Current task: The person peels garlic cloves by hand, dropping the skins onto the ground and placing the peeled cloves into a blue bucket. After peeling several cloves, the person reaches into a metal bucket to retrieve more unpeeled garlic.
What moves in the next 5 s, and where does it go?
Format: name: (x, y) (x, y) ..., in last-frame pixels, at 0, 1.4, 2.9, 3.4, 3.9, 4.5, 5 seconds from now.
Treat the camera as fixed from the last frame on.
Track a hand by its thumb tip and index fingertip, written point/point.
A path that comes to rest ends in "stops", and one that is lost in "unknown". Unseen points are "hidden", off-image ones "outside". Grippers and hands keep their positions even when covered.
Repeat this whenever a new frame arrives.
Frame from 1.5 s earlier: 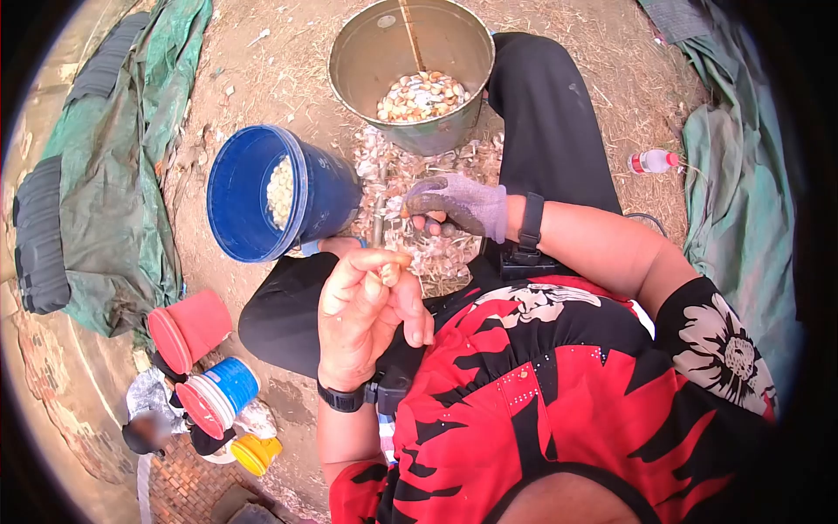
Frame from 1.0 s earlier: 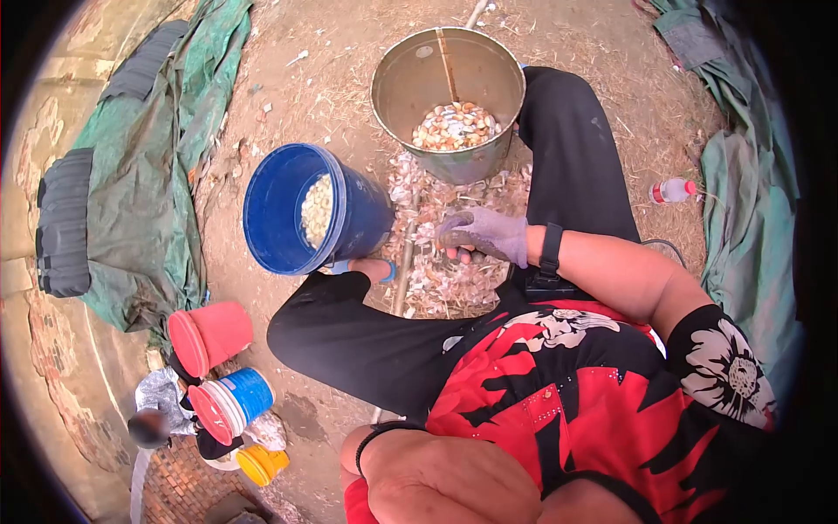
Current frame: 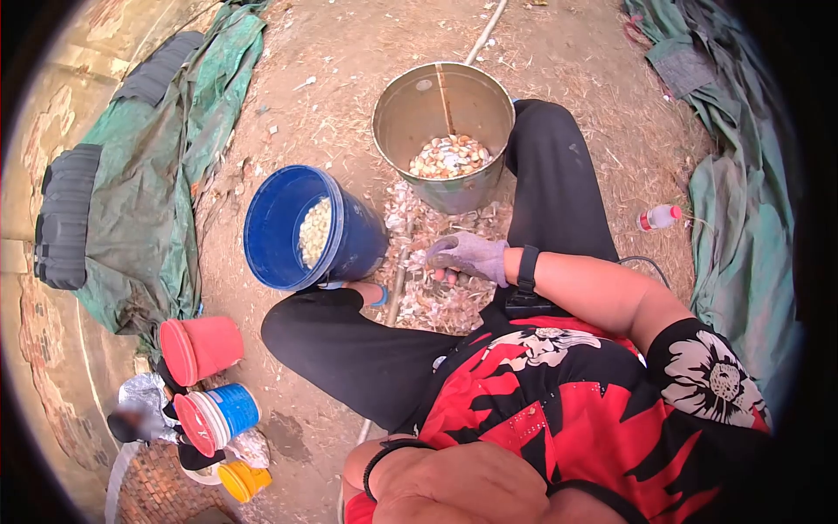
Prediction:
left hand: outside (417, 287)/(414, 271) (411, 284)/(409, 270) (413, 286)/(409, 277) (424, 292)/(420, 282) (408, 288)/(404, 277) (413, 285)/(409, 278)
right hand: (431, 261)/(427, 266) (431, 275)/(421, 275) (435, 278)/(430, 286) (433, 268)/(425, 267) (433, 278)/(430, 280) (432, 274)/(425, 276) (432, 275)/(424, 275)

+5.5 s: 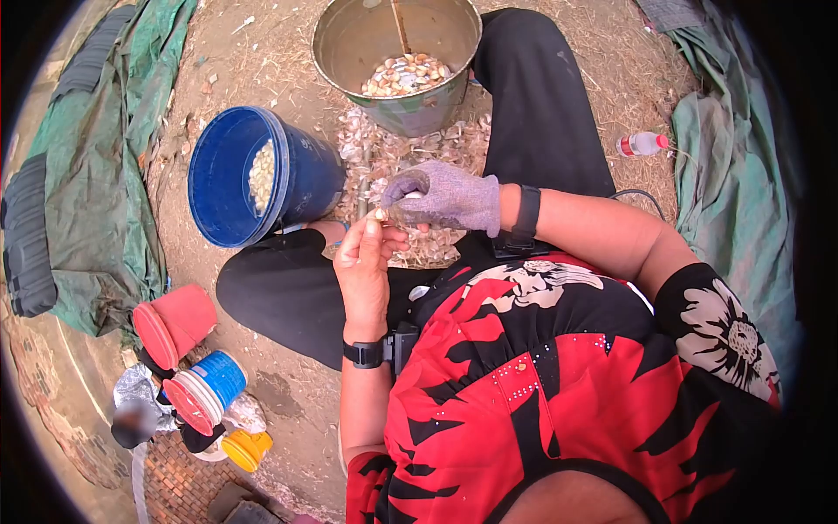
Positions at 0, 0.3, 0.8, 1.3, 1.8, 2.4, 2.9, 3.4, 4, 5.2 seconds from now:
small garlic clove: (378, 215) (379, 218) (352, 216) (317, 184) hidden hidden hidden hidden hidden hidden
large pale garlic clove: (414, 195) (412, 201) (417, 190) (406, 180) (385, 196) (379, 198) (384, 201) (383, 206) (428, 467) hidden
left hand: (373, 221)/(386, 217) (373, 220)/(394, 224) (340, 218)/(352, 211) (315, 186)/(318, 175) (394, 207)/(384, 193) (382, 209)/(378, 190) (376, 214)/(377, 192) (386, 219)/(379, 198) (396, 462)/(421, 434) outside
right hand: (395, 213)/(385, 210) (394, 224)/(388, 218) (400, 167)/(388, 186) (405, 134)/(376, 169) (396, 167)/(376, 169) (394, 187)/(390, 193) (396, 192)/(391, 200) (399, 199)/(396, 209) stops

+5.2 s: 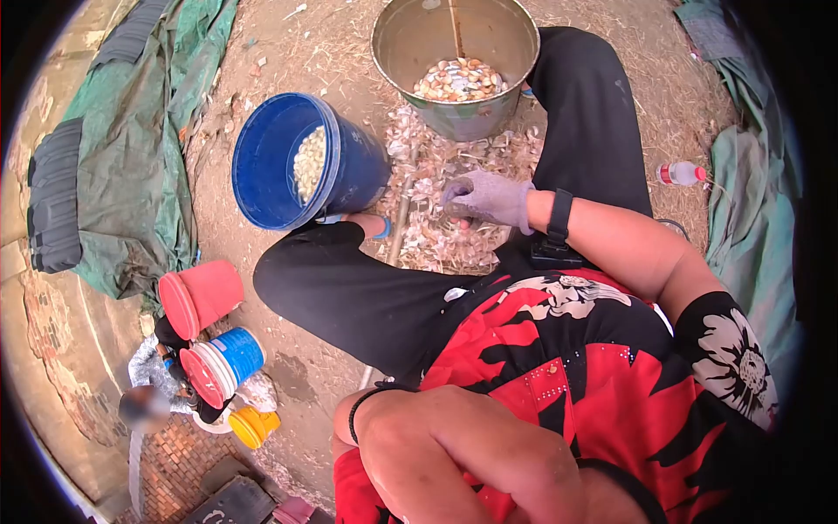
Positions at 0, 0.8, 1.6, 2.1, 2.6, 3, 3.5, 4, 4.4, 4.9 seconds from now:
large pale garlic clove: hidden (422, 258) (435, 227) (403, 219) (429, 208) (431, 212) (418, 226) (434, 233) (442, 233) (405, 230)
left hand: outside (385, 264)/(405, 220) (434, 237)/(431, 219) (398, 228)/(388, 203) (429, 219)/(418, 199) (426, 211)/(431, 196) (418, 229)/(422, 200) (443, 241)/(428, 220) (448, 243)/(438, 223) (401, 233)/(402, 216)
right hand: (447, 209)/(448, 214) (445, 197)/(439, 199) (455, 216)/(443, 222) (447, 204)/(441, 207) (449, 203)/(440, 212) (448, 216)/(442, 207) (480, 206)/(467, 233) (447, 220)/(439, 218) (451, 220)/(449, 218) (444, 251)/(443, 257)

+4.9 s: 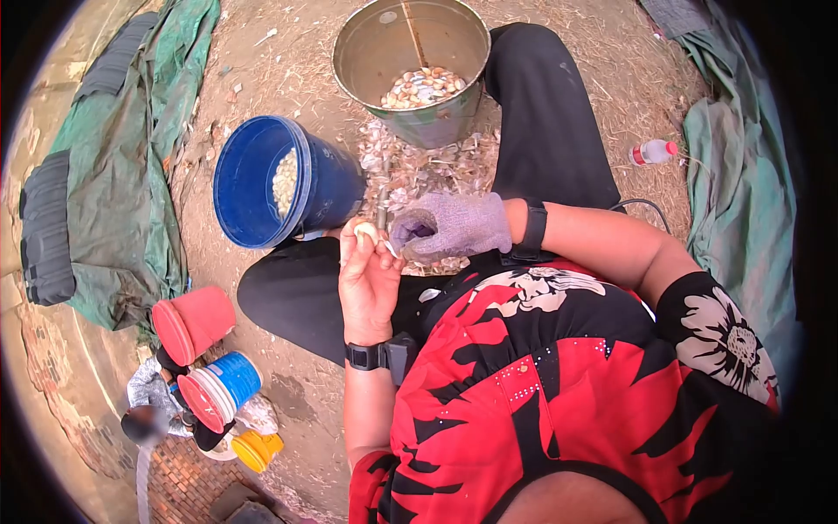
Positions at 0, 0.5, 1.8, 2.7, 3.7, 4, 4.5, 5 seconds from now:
large pale garlic clove: (367, 232) (395, 235) (384, 235) (394, 241) (353, 221) (238, 189) hidden hidden
left hand: (363, 234)/(364, 219) (401, 242)/(390, 228) (389, 239)/(381, 228) (397, 247)/(388, 234) (341, 230)/(343, 198) (218, 196)/(211, 194) (332, 158)/(331, 148) (322, 158)/(319, 147)
right hand: (401, 245)/(403, 253) (405, 217)/(401, 223) (405, 218)/(398, 222) (407, 226)/(398, 230) (414, 172)/(406, 180) (405, 195)/(410, 206) (426, 240)/(414, 226) (373, 145)/(378, 153)

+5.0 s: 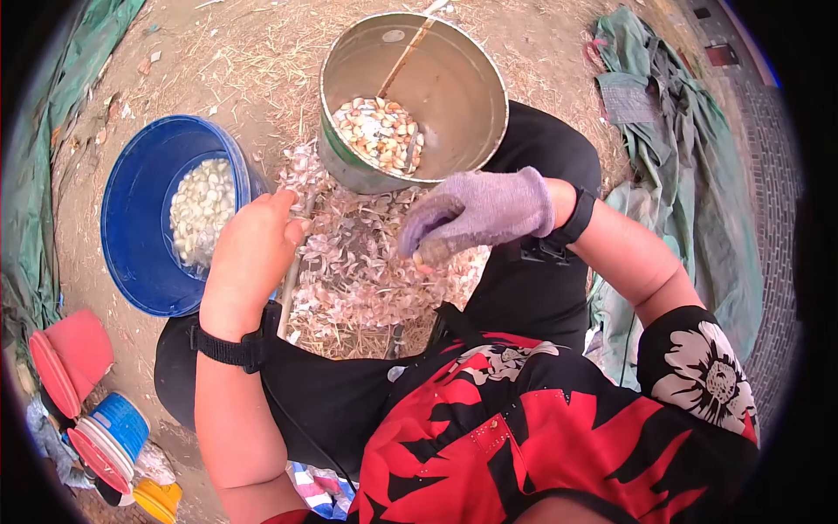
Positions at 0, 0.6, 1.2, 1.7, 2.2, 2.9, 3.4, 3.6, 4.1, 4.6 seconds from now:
handful of unpeeled garlic cloves: hidden hidden (334, 148) (382, 92) (440, 227) (455, 328) (443, 327) stops
slender garlic clove: hidden hidden hidden hidden (419, 203) (394, 327) (399, 325) (402, 321) (389, 346) (399, 329)
left hand: (296, 226)/(289, 203) (317, 240)/(316, 208) (317, 252)/(316, 214) (319, 252)/(315, 220) (431, 223)/(417, 203) (396, 341)/(381, 318) (402, 335)/(403, 318) (405, 332)/(404, 314) (396, 354)/(384, 324) (398, 339)/(394, 316)
right hand: (422, 256)/(404, 253) (358, 111)/(363, 109) (327, 152)/(331, 160) (369, 85)/(371, 91) (402, 167)/(400, 173) (428, 312)/(404, 315) (421, 321)/(399, 317) stops

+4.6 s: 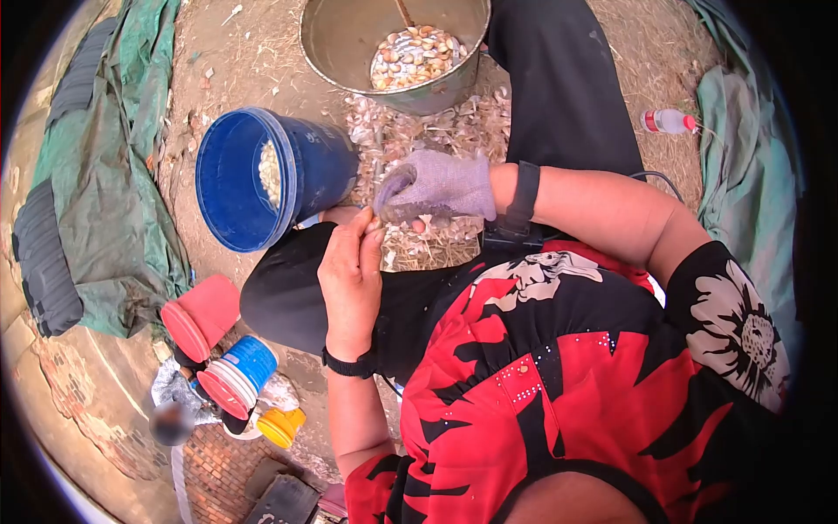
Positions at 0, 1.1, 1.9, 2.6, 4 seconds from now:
handful of unpeeled garlic cloves: (427, 219) (427, 227) (426, 236) (429, 218) (429, 226)
slender garlic clove: (375, 224) (364, 233) (370, 238) hidden (356, 249)
yellowish garlic clove: hidden hidden hidden (404, 210) (369, 226)
left hand: (375, 233)/(368, 212) (362, 244)/(353, 229) (352, 238)/(368, 210) (403, 221)/(396, 209) (374, 235)/(359, 222)
right hand: (387, 213)/(382, 218) (387, 220)/(374, 226) (384, 234)/(378, 235) (375, 181)/(388, 211) (388, 217)/(386, 227)

